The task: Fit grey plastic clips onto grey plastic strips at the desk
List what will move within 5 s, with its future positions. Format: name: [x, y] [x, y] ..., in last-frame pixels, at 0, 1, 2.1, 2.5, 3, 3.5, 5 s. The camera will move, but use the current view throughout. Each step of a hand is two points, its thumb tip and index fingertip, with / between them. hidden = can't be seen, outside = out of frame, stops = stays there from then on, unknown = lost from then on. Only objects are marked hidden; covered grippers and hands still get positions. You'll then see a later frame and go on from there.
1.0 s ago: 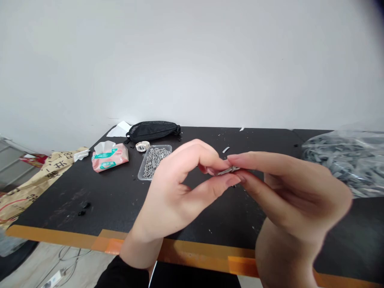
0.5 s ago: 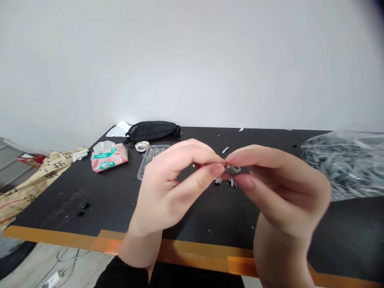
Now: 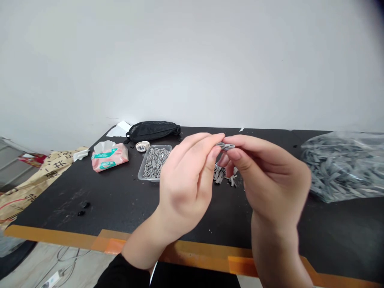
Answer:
grey strip with fitted clip: [226, 147] [236, 150] [234, 159] [229, 161] [232, 161] [238, 168] hidden
left hand: [213, 148]/[225, 138] [227, 158]/[242, 147] [227, 162]/[236, 158] [218, 164]/[234, 172] [218, 165]/[241, 172] [220, 167]/[234, 171] [165, 159]/[160, 157]
right hand: [226, 152]/[227, 141] [233, 158]/[226, 147] [233, 159]/[228, 156] [223, 166]/[227, 155] [223, 165]/[233, 155] [224, 173]/[237, 165] [199, 157]/[201, 155]

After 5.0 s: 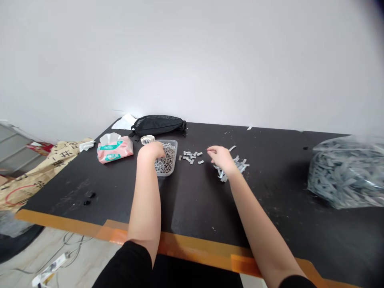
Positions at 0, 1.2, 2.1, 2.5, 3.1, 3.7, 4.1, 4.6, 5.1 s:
grey plastic strip: hidden [227, 155] [231, 145] [230, 135] [264, 127] [291, 129] [275, 139] [254, 152] [251, 161]
small grey plastic clip: hidden hidden hidden hidden hidden hidden hidden [227, 138] [245, 156]
right hand: [204, 153]/[206, 152] [226, 147]/[228, 149] [220, 130]/[222, 133] [233, 126]/[232, 125] [265, 115]/[261, 121] [295, 111]/[286, 119] [252, 129]/[242, 126] [251, 150]/[247, 152] [255, 162]/[247, 165]

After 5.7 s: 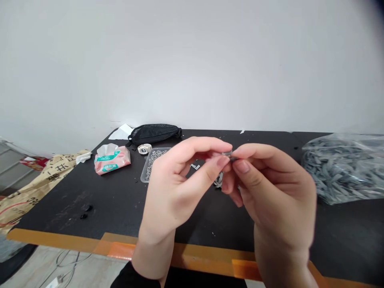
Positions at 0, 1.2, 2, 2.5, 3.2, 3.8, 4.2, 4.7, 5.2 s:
grey plastic strip: [232, 157] [238, 163] [242, 170] [234, 166] [235, 167] [243, 169] [242, 168] [240, 167] [268, 140]
small grey plastic clip: [226, 155] [237, 164] [240, 172] [230, 165] [235, 167] [235, 168] [235, 166] [230, 165] [230, 166]
left hand: [224, 155]/[231, 150] [240, 162]/[246, 156] [239, 175]/[261, 169] [231, 168]/[245, 166] [236, 169]/[250, 168] [238, 172]/[250, 166] [238, 173]/[253, 163] [228, 169]/[240, 163] [234, 170]/[241, 164]
right hand: [233, 162]/[235, 155] [238, 164]/[234, 162] [240, 168]/[245, 172] [240, 170]/[240, 167] [241, 165]/[242, 164] [256, 158]/[250, 158] [250, 175]/[263, 166] [251, 176]/[258, 167] [288, 164]/[283, 153]

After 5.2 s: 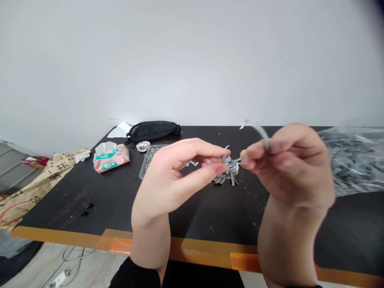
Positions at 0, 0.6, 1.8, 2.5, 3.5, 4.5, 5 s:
grey plastic strip: [262, 133] [270, 141] [238, 146] [246, 149] [239, 162] [235, 160] [223, 143]
small grey plastic clip: [224, 161] [238, 155] [230, 149] [234, 150] [237, 162] [231, 163] [228, 146]
left hand: [228, 165]/[235, 159] [236, 161]/[261, 147] [228, 154]/[246, 144] [233, 156]/[243, 146] [236, 166]/[249, 158] [231, 169]/[243, 162] [233, 153]/[246, 144]
right hand: [282, 158]/[278, 147] [252, 145]/[262, 142] [248, 139]/[244, 139] [264, 144]/[253, 140] [235, 160]/[235, 164] [238, 157]/[238, 153] [229, 146]/[225, 140]

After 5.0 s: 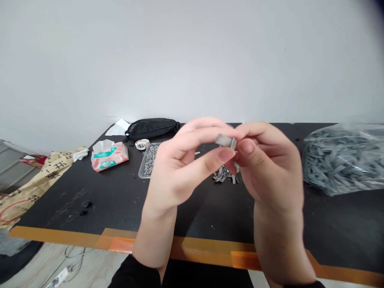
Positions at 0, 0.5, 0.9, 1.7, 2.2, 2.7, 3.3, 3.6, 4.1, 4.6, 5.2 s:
grey plastic strip: [227, 142] [220, 140] [225, 154] [228, 152] [243, 139] [252, 137] [253, 137] [246, 139] [243, 142] [233, 141] [227, 140]
small grey plastic clip: [233, 144] [219, 137] [221, 153] [226, 152] [239, 141] [246, 140] [247, 143] [243, 140] [239, 144] [225, 138] [224, 136]
left hand: [239, 152]/[253, 142] [221, 141]/[231, 133] [223, 158]/[245, 151] [228, 147]/[238, 147] [233, 148]/[248, 144] [242, 148]/[248, 152] [241, 149]/[246, 154] [237, 147]/[241, 155] [231, 147]/[248, 148] [221, 142]/[227, 148] [222, 143]/[230, 146]
right hand: [232, 144]/[229, 138] [229, 157]/[236, 136] [230, 163]/[237, 148] [228, 154]/[234, 145] [235, 139]/[245, 145] [248, 144]/[267, 140] [250, 143]/[255, 141] [242, 143]/[247, 131] [239, 140]/[247, 135] [241, 145]/[246, 138] [229, 149]/[230, 139]

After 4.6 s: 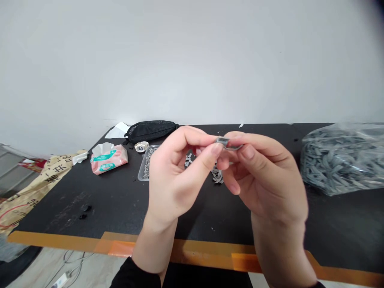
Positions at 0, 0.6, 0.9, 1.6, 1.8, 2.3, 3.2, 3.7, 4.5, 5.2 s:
grey plastic strip: [229, 144] [223, 143] [216, 143] [213, 143] [209, 143] [227, 151] [227, 173] [231, 148] [227, 157] [226, 148]
small grey plastic clip: [221, 141] [221, 139] [215, 142] [212, 143] [209, 142] [225, 151] [227, 173] [229, 150] [225, 158] hidden
left hand: [218, 145]/[223, 151] [219, 146]/[226, 148] [214, 148]/[220, 154] [210, 151]/[212, 156] [204, 150]/[207, 157] [215, 162]/[218, 181] [216, 172]/[227, 184] [216, 154]/[219, 151] [225, 162]/[231, 155] [238, 154]/[232, 171]
right hand: [237, 148]/[241, 141] [226, 152]/[226, 142] [222, 149]/[210, 151] [221, 147]/[211, 154] [218, 148]/[209, 150] [224, 155]/[228, 144] [226, 172]/[227, 180] [233, 142]/[234, 160] [231, 156]/[229, 165] [232, 149]/[230, 158]

